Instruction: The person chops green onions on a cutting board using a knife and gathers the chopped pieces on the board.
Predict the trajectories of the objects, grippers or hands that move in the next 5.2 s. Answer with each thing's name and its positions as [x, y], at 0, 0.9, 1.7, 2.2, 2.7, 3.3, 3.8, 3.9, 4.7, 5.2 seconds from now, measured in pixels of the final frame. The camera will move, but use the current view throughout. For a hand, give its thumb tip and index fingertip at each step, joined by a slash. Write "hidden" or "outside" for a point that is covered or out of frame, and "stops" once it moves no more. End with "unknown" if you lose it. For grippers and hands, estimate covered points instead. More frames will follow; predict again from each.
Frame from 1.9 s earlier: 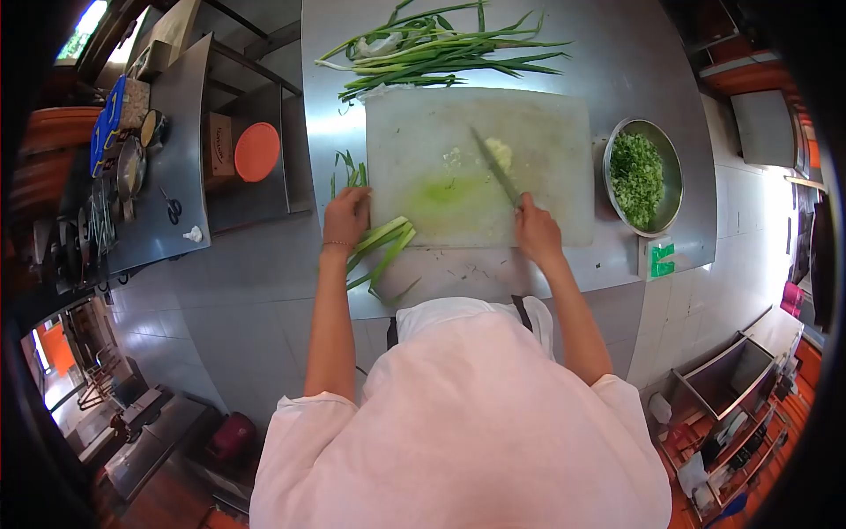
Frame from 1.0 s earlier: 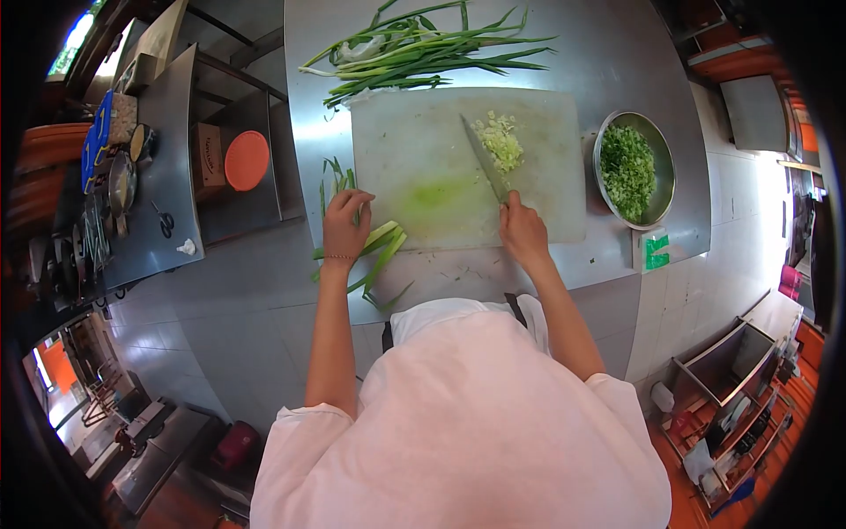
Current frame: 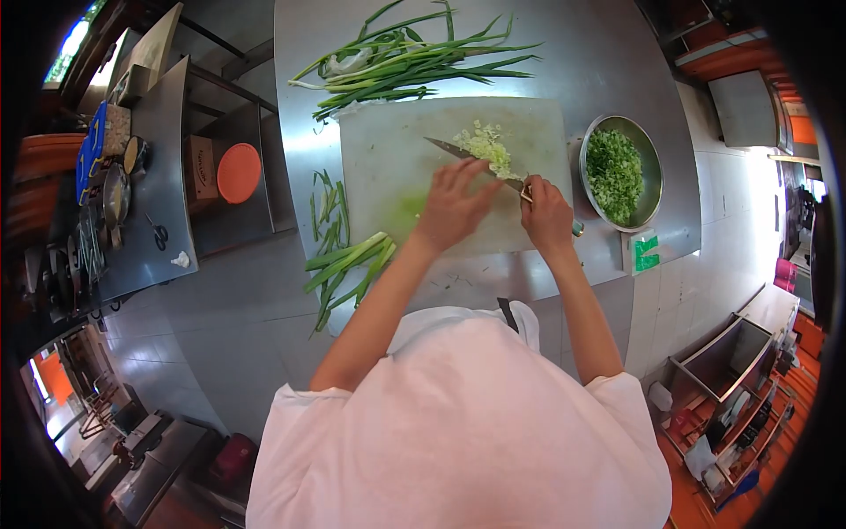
kitchen knife: [492, 169] [520, 179] [505, 203] [431, 224] [441, 226] [466, 178] [461, 180] [461, 178] [461, 185] [444, 164]
small bunch of trimmed green onions: [354, 258] [354, 258] [354, 258] [351, 260] [354, 261] [382, 221] [381, 220] stops
left hand: [488, 205]/[499, 183] [526, 214]/[524, 173] [363, 193]/[357, 178] [386, 265]/[376, 244] [389, 252]/[388, 241] [454, 205]/[451, 193] [454, 201]/[447, 189] [457, 195]/[452, 185] stops
right hand: [526, 195]/[530, 187] [549, 203]/[555, 196] [521, 241]/[526, 226] [463, 252]/[460, 232] [476, 251]/[473, 232] [488, 218]/[488, 199] [485, 217]/[483, 199] [485, 216]/[484, 198] [483, 219]/[487, 210] [472, 203]/[473, 193]

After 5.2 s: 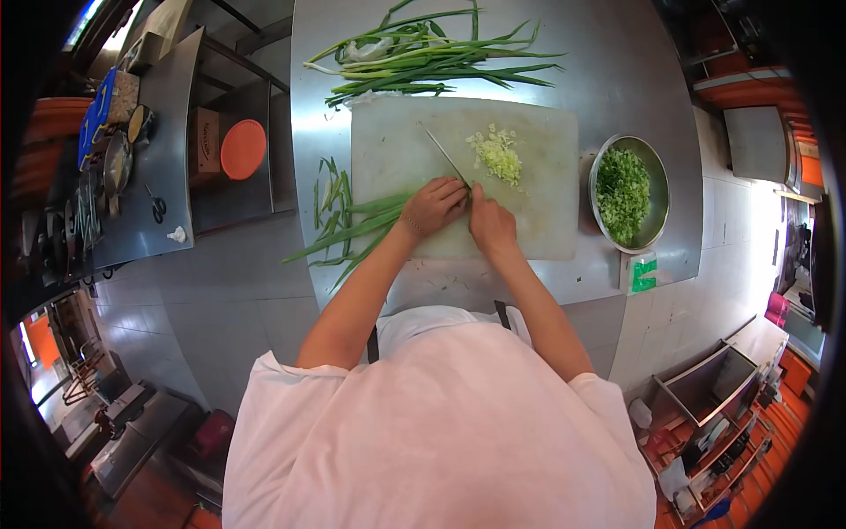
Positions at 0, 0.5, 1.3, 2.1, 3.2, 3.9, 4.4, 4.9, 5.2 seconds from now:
kitchen knife: [455, 165] [451, 168] [455, 173] [455, 176] [446, 172] [443, 170] [458, 186] [446, 177] [456, 186]
right hand: [479, 207]/[480, 197] [476, 207]/[475, 196] [480, 211]/[480, 202] [481, 213]/[480, 206] [475, 213]/[475, 207] [471, 212]/[471, 204] [483, 222]/[483, 215] [478, 219]/[477, 211] [482, 225]/[481, 218]

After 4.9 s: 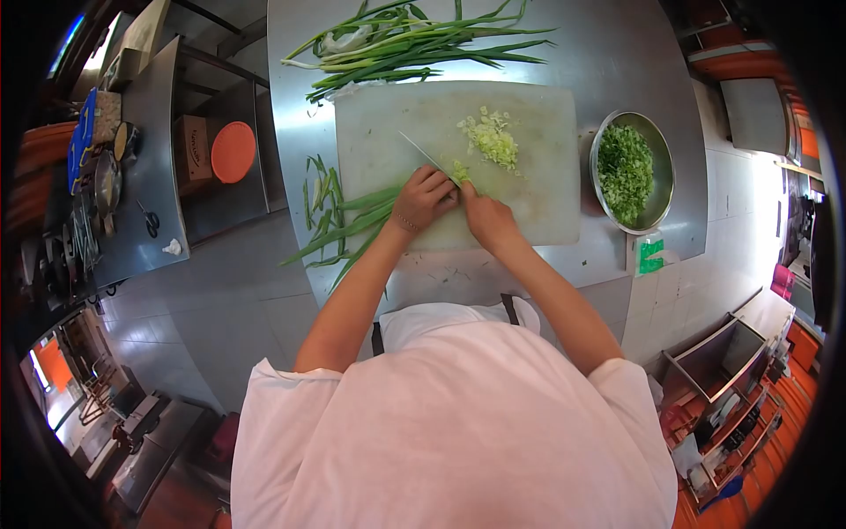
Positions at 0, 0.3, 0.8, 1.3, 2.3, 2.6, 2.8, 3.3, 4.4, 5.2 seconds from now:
kitchen knife: [439, 165] [450, 175] [436, 162] [451, 180] [447, 178] [442, 170] [437, 166] [444, 178] [448, 184] [434, 167]

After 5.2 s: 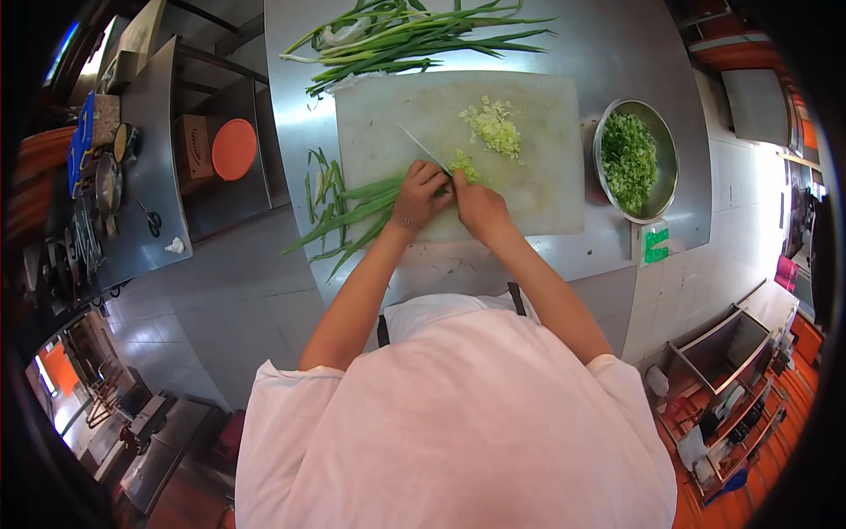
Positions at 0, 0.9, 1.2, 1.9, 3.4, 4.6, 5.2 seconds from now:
kitchen knife: [436, 157] [447, 173] [446, 171] [447, 176] [424, 158] [440, 182] [441, 184]
right hand: [466, 197]/[464, 187] [474, 211]/[473, 198] [475, 209]/[473, 196] [472, 213]/[473, 205] [458, 203]/[455, 188] [462, 218]/[464, 207] [462, 218]/[461, 206]

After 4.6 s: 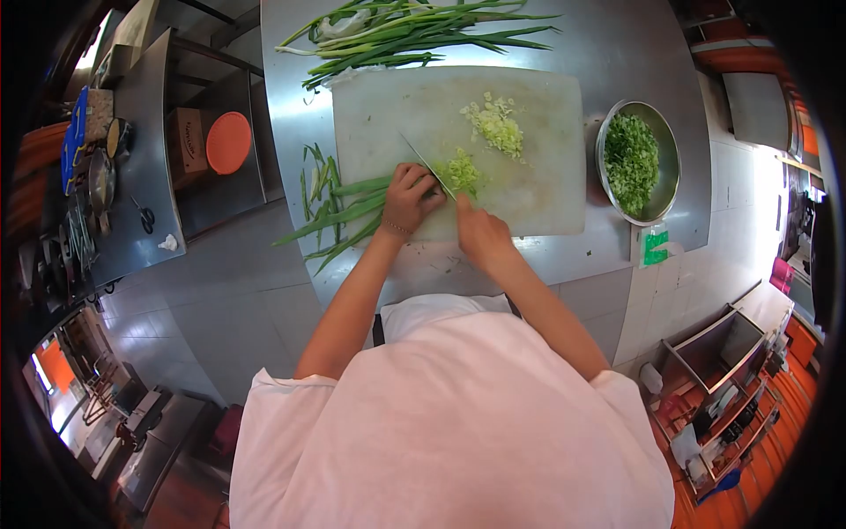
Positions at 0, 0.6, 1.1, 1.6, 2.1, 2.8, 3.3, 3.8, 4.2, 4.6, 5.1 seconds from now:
kitchen knife: [440, 180] [441, 183] [425, 164] [423, 166] [435, 180] [434, 185] [422, 164] [433, 183] [419, 164] [419, 164] [434, 187]
right hand: [462, 218]/[463, 207] [462, 218]/[461, 205] [452, 205]/[451, 192] [451, 211]/[452, 200] [458, 217]/[458, 205] [455, 222]/[457, 213] [447, 211]/[446, 191] [454, 223]/[456, 214] [448, 218]/[449, 201] [442, 208]/[442, 197] [455, 228]/[454, 215]

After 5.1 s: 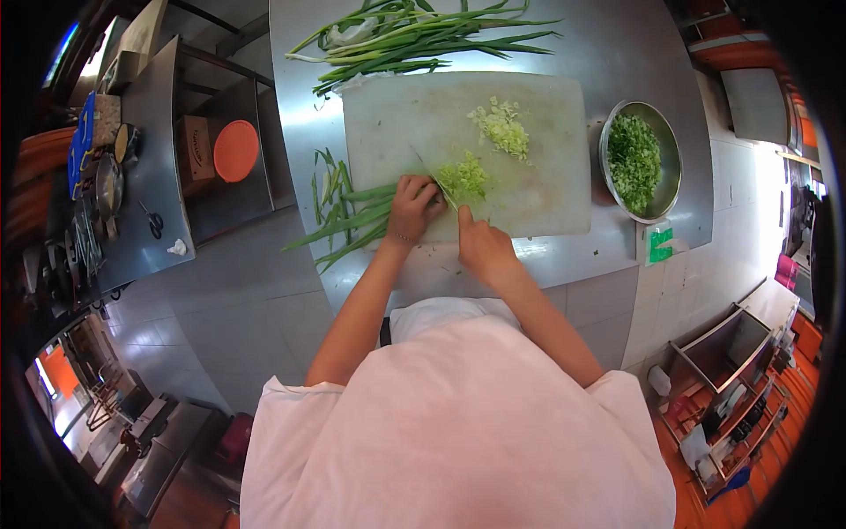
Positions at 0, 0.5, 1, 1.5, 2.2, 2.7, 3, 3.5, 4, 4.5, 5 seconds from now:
kitchen knife: [444, 189] [426, 165] [466, 154] [470, 184] [505, 145] [500, 163] [504, 164] [561, 183] [533, 174] [527, 182] [521, 183]
small bunch of trimmed green onions: [365, 213] [365, 212] [360, 218] [364, 224] [362, 244] [384, 233] [404, 226] stops
pile of light green chopped onion pieces: [464, 177] [464, 177] [477, 170] [477, 172] [511, 143] [509, 142] hidden hidden hidden hidden hidden
left hand: [439, 201]/[437, 189] [437, 201]/[434, 189] [438, 197]/[438, 188] [435, 212]/[432, 198] [425, 211]/[424, 201] [461, 205]/[458, 177] [524, 204]/[535, 168] [508, 177]/[506, 128] [546, 179]/[556, 139] [539, 146]/[537, 118] [552, 160]/[559, 147]
right hand: [465, 228]/[464, 216] [448, 211]/[448, 197] [479, 197]/[485, 187] [490, 228]/[492, 206] [524, 180]/[524, 160] [528, 191]/[530, 174] [532, 191]/[538, 182] [585, 215]/[591, 208] [565, 188]/[550, 162] [556, 197]/[541, 172] [548, 196]/[537, 178]

